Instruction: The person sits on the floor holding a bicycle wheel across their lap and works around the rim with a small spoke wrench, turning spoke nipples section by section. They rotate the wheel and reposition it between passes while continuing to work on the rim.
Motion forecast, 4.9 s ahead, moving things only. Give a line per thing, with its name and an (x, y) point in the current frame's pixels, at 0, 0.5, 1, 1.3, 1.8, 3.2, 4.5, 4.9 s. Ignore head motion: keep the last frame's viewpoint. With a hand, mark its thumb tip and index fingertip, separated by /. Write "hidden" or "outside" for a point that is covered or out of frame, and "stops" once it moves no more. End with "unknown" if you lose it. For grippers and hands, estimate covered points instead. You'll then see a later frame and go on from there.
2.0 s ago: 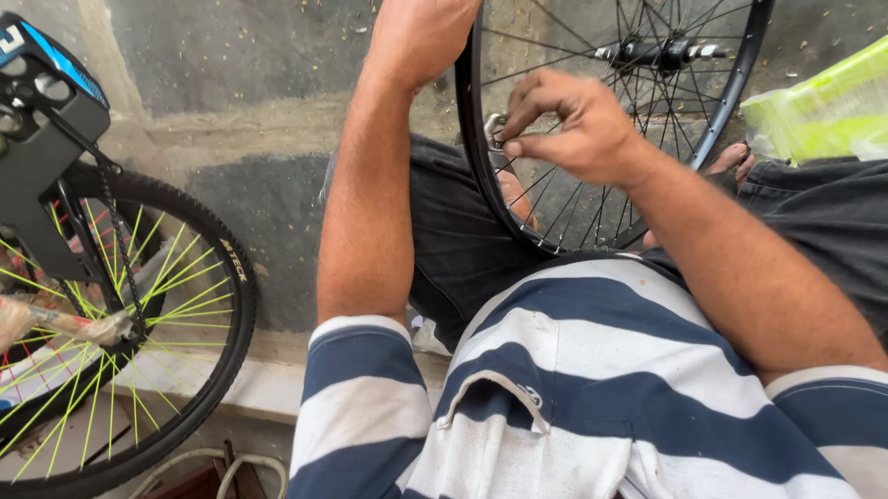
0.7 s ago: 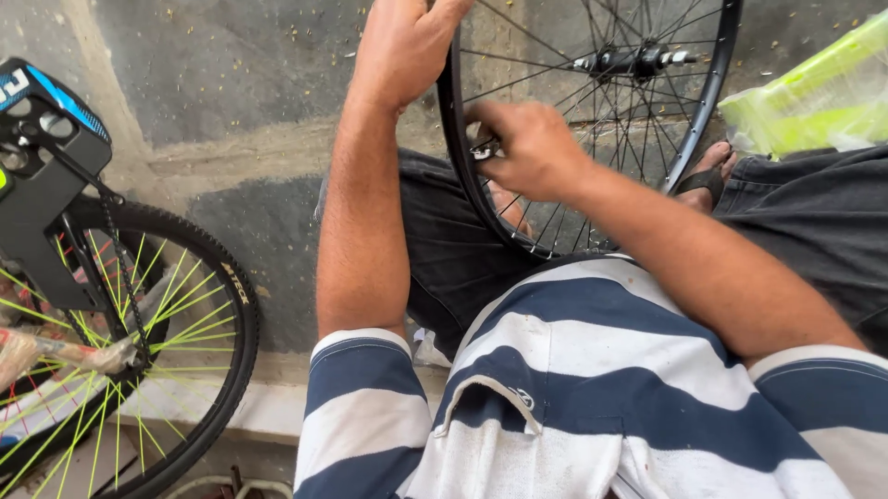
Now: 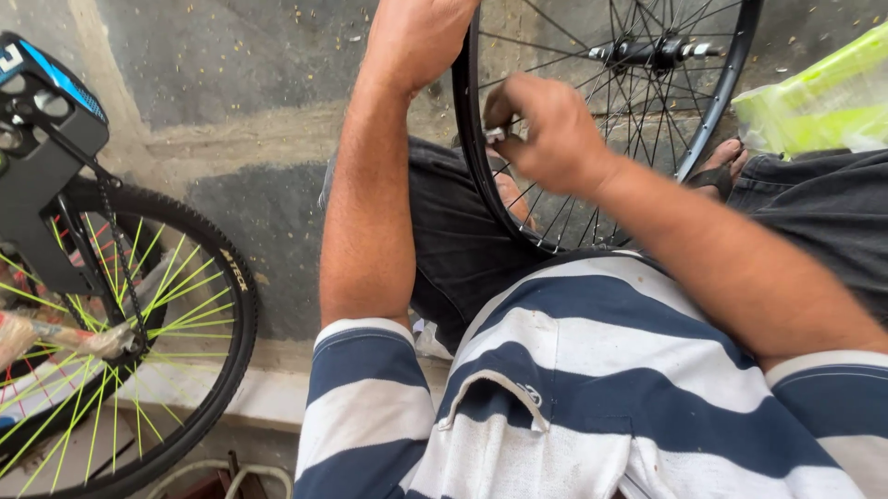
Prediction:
black spoked bicycle wheel without tire: (627, 58) (628, 54) (633, 54) (644, 57) (642, 56) (640, 57) (641, 30) (644, 37)
small round metal spoke wrench: (497, 134) (495, 134) (507, 168) (541, 178) (496, 139) (499, 146) (527, 130) (517, 112)
left hand: outside/(464, 4) outside outside outside outside outside outside outside
right hand: (494, 133)/(496, 108) (501, 135)/(496, 111) (514, 188)/(508, 167) (540, 190)/(537, 171) (503, 138)/(499, 127) (503, 151)/(498, 119) (510, 153)/(510, 118) (506, 142)/(500, 117)

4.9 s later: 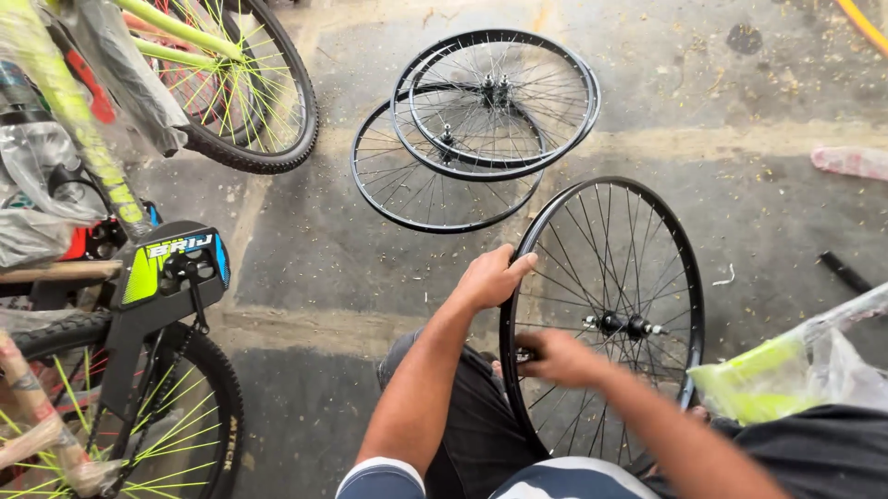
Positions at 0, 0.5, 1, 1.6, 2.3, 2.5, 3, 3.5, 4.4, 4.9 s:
small round metal spoke wrench: (524, 355) (524, 361) (522, 371) (518, 373) (517, 368) (521, 369) (523, 361) (529, 393) (512, 360) (513, 367)
left hand: (533, 257)/(513, 269) (535, 264)/(511, 273) (531, 270)/(508, 275) (528, 270)/(512, 273) (533, 270)/(517, 270) (528, 270)/(509, 273) (536, 247)/(516, 252) (534, 255)/(513, 243) (520, 268)/(505, 268) (519, 260)/(493, 279)
right hand: (515, 375)/(511, 357) (523, 370)/(520, 359) (522, 382)/(509, 356) (506, 368)/(517, 354) (521, 388)/(512, 353) (505, 376)/(521, 362) (526, 372)/(524, 361) (532, 410)/(532, 395) (516, 373)/(519, 358) (515, 382)/(511, 352)

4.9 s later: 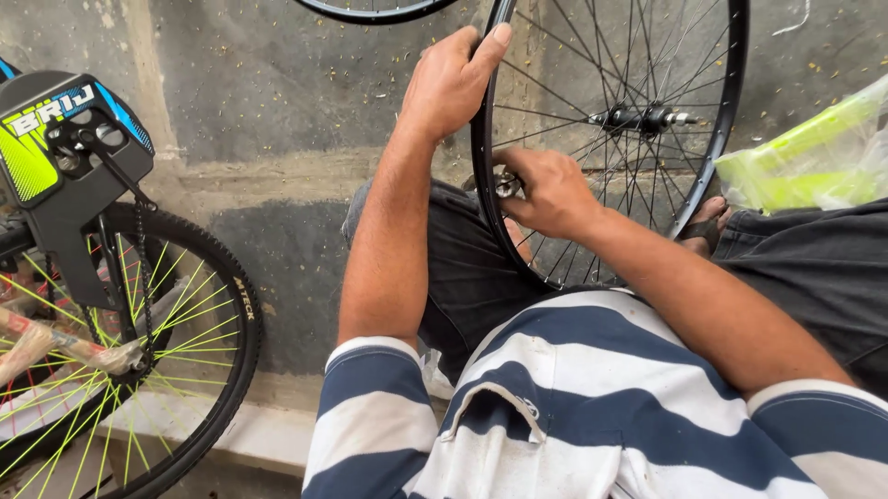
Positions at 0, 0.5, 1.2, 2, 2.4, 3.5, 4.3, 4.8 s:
black spoked bicycle wheel without tire: (623, 119) (624, 119) (626, 123) (622, 120) (630, 111) (717, 37) (775, 35) (749, 37)
left hand: (504, 32)/(472, 70) (500, 22)/(485, 43) (511, 45)/(493, 46) (517, 38)/(481, 69) (547, 31)/(508, 49) (628, 234)/(632, 92) (664, 244)/(658, 96) (661, 242)/(634, 88)
right hand: (510, 200)/(503, 165) (506, 202)/(505, 176) (506, 211)/(504, 174) (509, 205)/(510, 177) (517, 210)/(504, 162) (707, 143)/(675, 101) (694, 134)/(740, 86) (676, 152)/(679, 88)

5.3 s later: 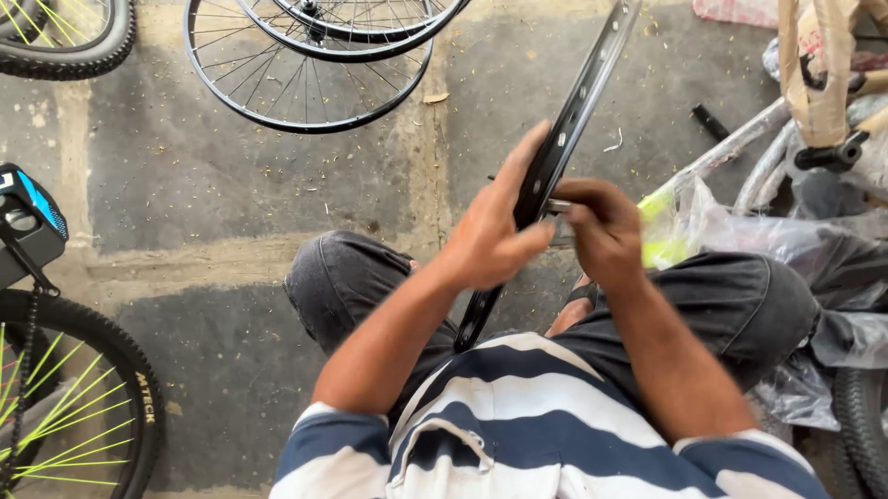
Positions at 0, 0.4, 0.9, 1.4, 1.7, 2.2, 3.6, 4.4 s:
black spoked bicycle wheel without tire: (552, 164) (564, 155) (565, 155) (565, 157) (580, 157) (573, 161) (572, 164) (574, 174)
small round metal spoke wrench: (558, 207) (550, 206) (541, 205) (540, 200) (559, 206) (556, 201) hidden hidden
left hand: (543, 229)/(534, 121) (520, 290)/(527, 196) (530, 291)/(502, 184) (533, 292)/(502, 182) (555, 300)/(514, 187) (549, 297)/(509, 184) (548, 298)/(513, 188) (503, 326)/(514, 268)
right hand: (579, 200)/(571, 188) (570, 202)/(558, 192) (530, 205)/(537, 189) (540, 225)/(553, 196) (540, 201)/(548, 190) (537, 217)/(564, 196) (563, 238)/(579, 212) (549, 235)/(571, 231)

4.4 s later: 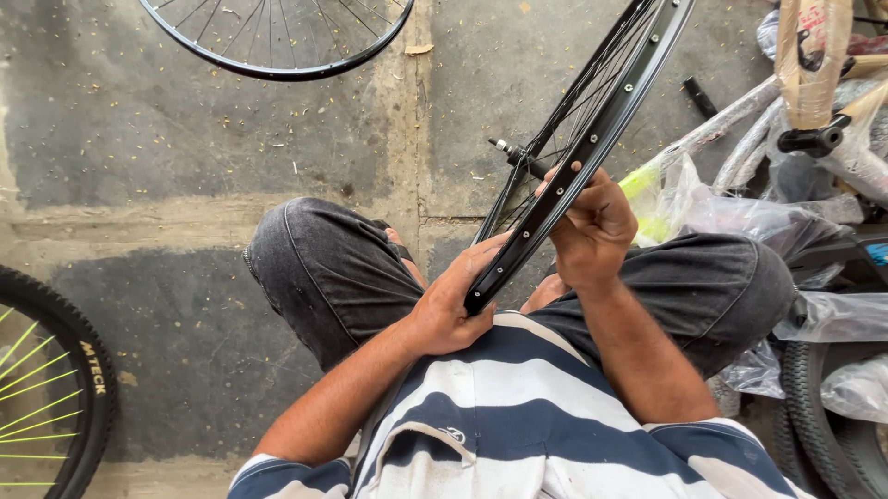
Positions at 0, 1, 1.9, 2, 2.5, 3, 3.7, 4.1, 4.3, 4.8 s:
black spoked bicycle wheel without tire: (574, 146) (554, 140) (539, 123) (544, 124) (530, 125) (526, 121) (537, 128) (532, 122) (540, 123) (528, 117)
small round metal spoke wrench: hidden (623, 158) (537, 194) hidden hidden hidden hidden (551, 155) (551, 170) hidden
left hand: (488, 302)/(505, 245) (522, 235)/(520, 154) (495, 255)/(504, 159) (504, 247)/(515, 148) (528, 247)/(472, 136) (540, 251)/(472, 138) (512, 288)/(483, 206) (520, 221)/(516, 121) (517, 226)/(501, 120) (512, 228)/(478, 118)
right hand: (543, 211)/(566, 208) (600, 176)/(628, 164) (531, 213)/(543, 190) (529, 208)/(541, 186) (530, 188)/(511, 145) (505, 201)/(526, 164) (527, 191)/(540, 172) (549, 175)/(564, 157) (542, 174)/(546, 153) (526, 165)/(528, 129)

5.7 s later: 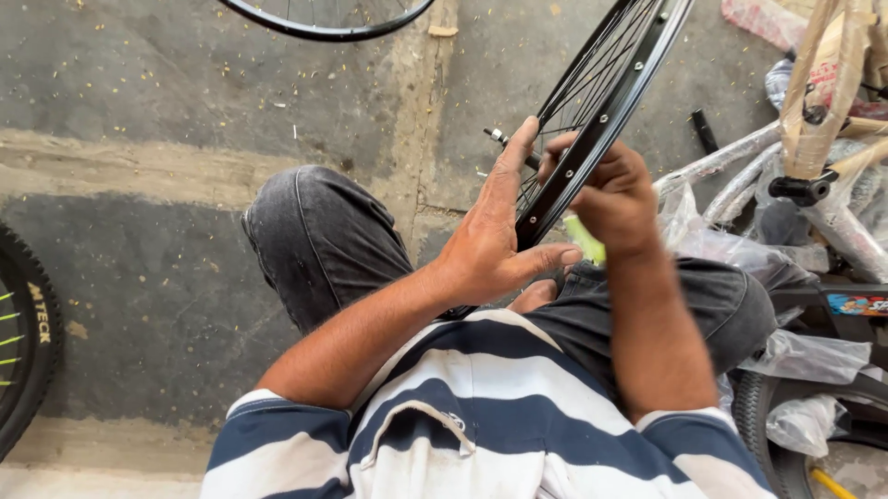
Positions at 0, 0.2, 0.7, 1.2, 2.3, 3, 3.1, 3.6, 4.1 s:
left hand: (574, 259)/(519, 124) (571, 257)/(516, 122) (570, 265)/(512, 130) (570, 262)/(516, 128) (535, 247)/(507, 135) (560, 256)/(512, 138) (555, 253)/(505, 135) (560, 254)/(507, 131) (565, 261)/(507, 134)
right hand: (564, 182)/(567, 138) (530, 171)/(573, 165) (524, 185)/(530, 152) (553, 196)/(578, 172) (582, 160)/(550, 149) (528, 167)/(533, 153) (542, 191)/(527, 161) (554, 195)/(568, 162) (525, 182)/(522, 157)

